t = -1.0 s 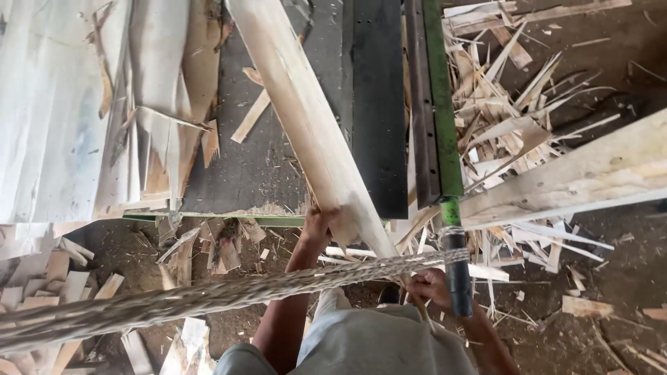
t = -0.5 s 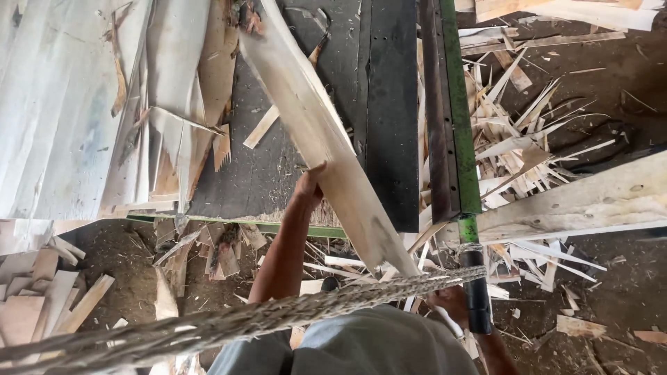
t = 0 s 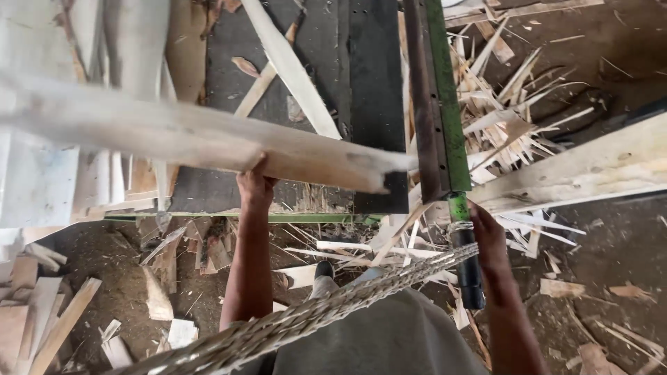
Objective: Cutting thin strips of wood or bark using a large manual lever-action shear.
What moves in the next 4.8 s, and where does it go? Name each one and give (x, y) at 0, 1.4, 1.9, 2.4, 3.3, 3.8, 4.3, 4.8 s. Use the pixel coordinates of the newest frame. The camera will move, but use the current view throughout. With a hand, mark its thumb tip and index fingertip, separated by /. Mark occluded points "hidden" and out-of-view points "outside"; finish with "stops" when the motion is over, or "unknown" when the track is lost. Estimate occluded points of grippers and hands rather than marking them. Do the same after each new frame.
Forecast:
wide pale wood veneer strip: (198, 135) (231, 154) (286, 109) (272, 194) (216, 177) (250, 134) (262, 142) (245, 159)
green shear blade lever with black handle: (445, 115) (426, 126) (433, 116) (438, 118) (448, 117) (449, 107) (431, 123) (451, 108)
left hand: (270, 154)/(268, 154) (302, 153)/(298, 155) (296, 157)/(295, 150) (271, 216)/(279, 227) (209, 196)/(206, 192) (238, 145)/(236, 140) (245, 151)/(245, 146) (212, 149)/(210, 136)
right hand: (474, 220)/(465, 213) (431, 264)/(448, 238) (438, 262)/(450, 242) (448, 265)/(458, 240) (452, 265)/(460, 240) (463, 249)/(468, 242) (435, 260)/(446, 239) (469, 257)/(458, 236)

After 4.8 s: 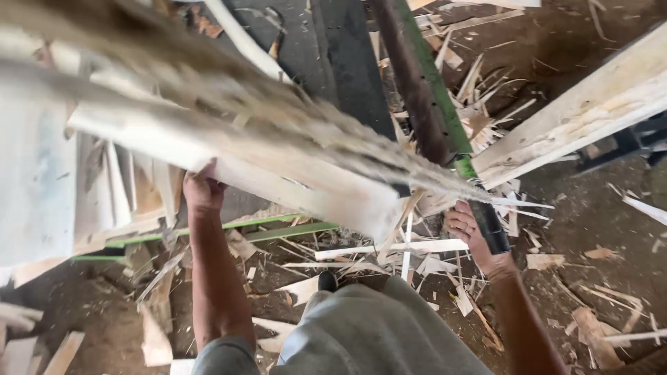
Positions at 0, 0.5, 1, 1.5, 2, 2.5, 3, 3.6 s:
wide pale wood veneer strip: (245, 169) (290, 159) (371, 132) (363, 100) (362, 92) (363, 94) (355, 118) (358, 150)
green shear blade lever with black handle: (429, 94) (429, 94) (429, 94) (415, 93) (417, 92) (400, 115) (412, 113) (436, 96)
left hand: (213, 161)/(208, 150) (283, 176)/(282, 169) (369, 219)/(358, 202) (367, 176)/(355, 160) (364, 167)/(354, 150) (362, 166)/(352, 149) (361, 205)/(351, 189) (372, 240)/(374, 240)
right hand: (469, 217)/(452, 206) (379, 263)/(377, 258) (445, 214)/(428, 213) (446, 220)/(451, 200) (450, 221)/(452, 204) (422, 234)/(433, 212) (437, 227)/(443, 208) (395, 219)/(392, 217)

